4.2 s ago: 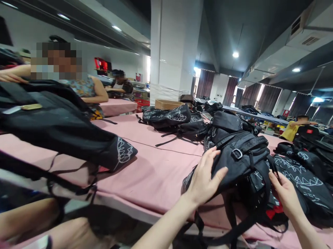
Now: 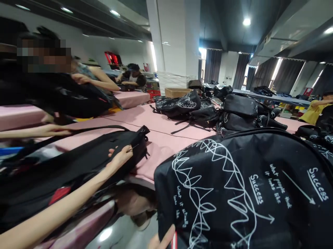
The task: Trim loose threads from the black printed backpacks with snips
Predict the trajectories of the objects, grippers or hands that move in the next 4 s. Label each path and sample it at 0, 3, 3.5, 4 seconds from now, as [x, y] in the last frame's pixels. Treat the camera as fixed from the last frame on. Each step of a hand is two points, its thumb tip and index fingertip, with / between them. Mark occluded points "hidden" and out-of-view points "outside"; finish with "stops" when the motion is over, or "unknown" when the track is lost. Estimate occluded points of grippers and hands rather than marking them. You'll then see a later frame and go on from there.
black backpack with white scribble print: hidden [252, 202] [242, 197] [233, 198]

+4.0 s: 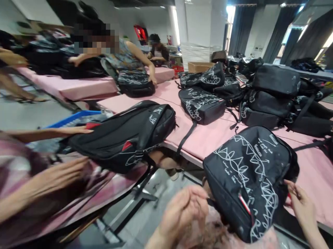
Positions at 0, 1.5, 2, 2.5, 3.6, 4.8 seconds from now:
black backpack with white scribble print: [250, 176] [243, 181] [242, 184] [236, 185] [247, 178] [245, 181]
thread snips with red ribbon: hidden [299, 171] [322, 208] [295, 217] outside hidden
left hand: [199, 190]/[212, 197] [204, 205]/[200, 192] [192, 160]/[192, 155] [206, 200]/[208, 190] [298, 232]/[298, 235] outside
right hand: [287, 190]/[284, 184] [287, 165]/[285, 160] [314, 201]/[308, 193] [289, 211]/[283, 203] outside unknown

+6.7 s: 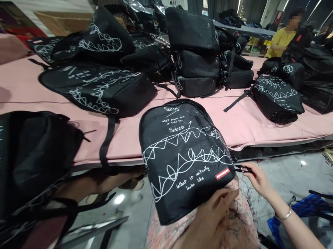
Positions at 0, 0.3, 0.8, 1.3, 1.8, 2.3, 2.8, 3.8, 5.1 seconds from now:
thread snips with red ribbon: [241, 169] [238, 167] [237, 167] [229, 170] [226, 175] [238, 162] [237, 160] [228, 167] [225, 171]
left hand: [228, 218]/[238, 199] [231, 219]/[237, 207] [229, 217]/[236, 209] [231, 218]/[235, 209] [231, 218]/[237, 211] [235, 209]/[238, 209] [232, 207]/[236, 208] [230, 207]/[238, 209] [228, 210]/[236, 209]
right hand: [245, 174]/[241, 166] [241, 170]/[234, 164] [242, 169]/[235, 165] [236, 170]/[226, 170] [234, 176]/[224, 175] [241, 165]/[240, 164] [237, 163]/[237, 163] [226, 170]/[226, 168] [227, 171]/[228, 170]

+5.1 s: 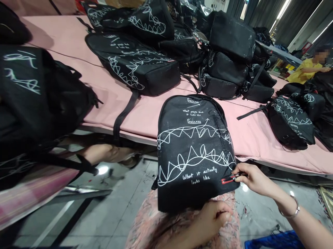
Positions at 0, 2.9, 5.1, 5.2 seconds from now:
black backpack with white scribble print: [195, 151] [209, 149] stops
thread snips with red ribbon: [233, 177] [208, 181] [181, 193] [185, 186]
right hand: [235, 178]/[236, 178] [216, 183]/[204, 174] [190, 192]/[189, 195] [196, 187]/[192, 185]

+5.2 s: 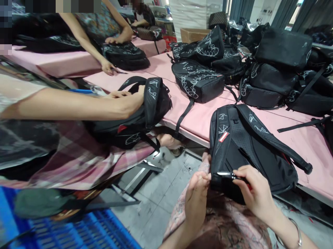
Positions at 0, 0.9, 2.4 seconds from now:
thread snips with red ribbon: [229, 175] [216, 182] [221, 170]
left hand: [206, 177]/[208, 183] [199, 157]/[201, 150] [212, 162]/[215, 156]
right hand: [238, 179]/[234, 177] [217, 186]/[211, 175] [225, 170]/[221, 171]

